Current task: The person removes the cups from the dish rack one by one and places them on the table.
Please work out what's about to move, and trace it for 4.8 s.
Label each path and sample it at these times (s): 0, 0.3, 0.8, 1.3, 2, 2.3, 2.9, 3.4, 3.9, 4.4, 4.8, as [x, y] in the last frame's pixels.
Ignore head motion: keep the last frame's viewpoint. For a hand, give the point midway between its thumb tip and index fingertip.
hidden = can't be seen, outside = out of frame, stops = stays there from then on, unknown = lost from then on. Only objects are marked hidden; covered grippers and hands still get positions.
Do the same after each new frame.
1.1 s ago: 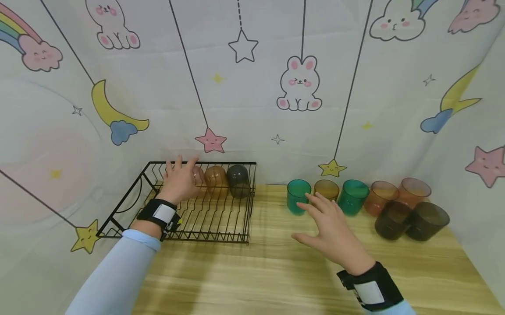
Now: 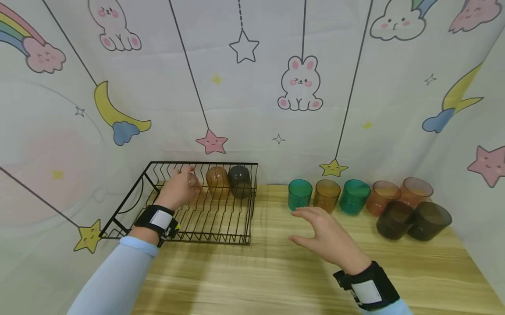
translucent pink cup: [190, 185] [187, 185] [196, 174] [242, 189] [265, 195] [270, 197] [279, 201] [283, 205] [287, 209] [288, 211] [289, 213]
left hand: [191, 178] [186, 177] [201, 171] [234, 186] [256, 197] [264, 199] [272, 204] [277, 208] [281, 212] [284, 216] [286, 219]
right hand: [285, 223] [286, 223] [289, 220] [292, 218] [294, 210] [296, 204] [295, 196] [294, 194] [290, 195] [286, 197] [287, 201]

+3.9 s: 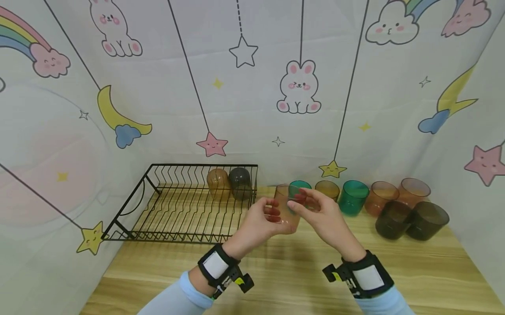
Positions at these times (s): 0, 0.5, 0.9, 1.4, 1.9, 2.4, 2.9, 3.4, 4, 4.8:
translucent pink cup: [287, 208] [288, 211] [290, 213] [308, 210] [342, 216] [360, 219] stops
left hand: [282, 212] [285, 216] [286, 219] [280, 212] [277, 212] [275, 212] [273, 212] [265, 207] [241, 187] [222, 176]
right hand: [290, 195] [286, 197] [288, 201] [306, 199] [337, 207] [356, 209] [357, 210] [360, 208] [351, 198] [282, 232]

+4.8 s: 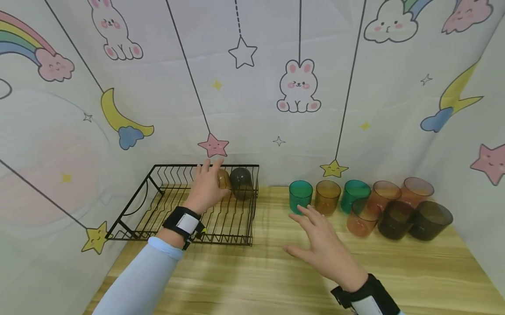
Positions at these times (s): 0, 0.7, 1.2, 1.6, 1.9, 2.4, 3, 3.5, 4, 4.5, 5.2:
translucent amber cup: [223, 180] [224, 182] [220, 188] [215, 194] [214, 188] [232, 182] [266, 202] [277, 208] [281, 209] [288, 215] [290, 220]
left hand: [223, 174] [226, 179] [218, 183] [212, 186] [212, 182] [227, 184] [261, 204] [268, 210] [276, 213] [285, 218] [289, 223]
right hand: [282, 229] [278, 235] [280, 234] [284, 229] [287, 226] [288, 223] [291, 220] [294, 215] [301, 197] [292, 200] [289, 206]

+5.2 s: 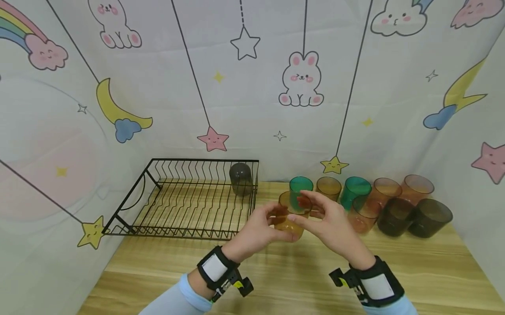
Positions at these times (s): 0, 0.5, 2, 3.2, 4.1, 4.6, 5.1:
translucent amber cup: [292, 216] [293, 218] [330, 211] stops
smoky gray cup: [241, 179] [241, 179] [241, 179] [241, 179] [241, 179] [242, 179] [235, 190]
left hand: [290, 220] [288, 222] [279, 217] [234, 170] [244, 176] [241, 177] [231, 181]
right hand: [290, 202] [290, 207] [325, 203] [310, 200] [279, 225] [281, 227] [283, 228]

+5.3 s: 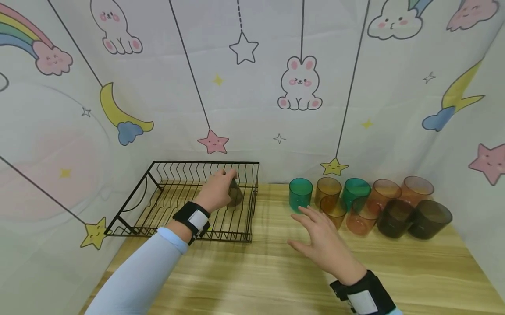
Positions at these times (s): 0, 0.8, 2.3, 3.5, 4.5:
smoky gray cup: [233, 192] [247, 188] [277, 208] [289, 213] [298, 214]
left hand: [229, 185] [243, 186] [273, 208] [289, 216] [279, 212]
right hand: [285, 227] [296, 220] [305, 202] [290, 199] [295, 206]

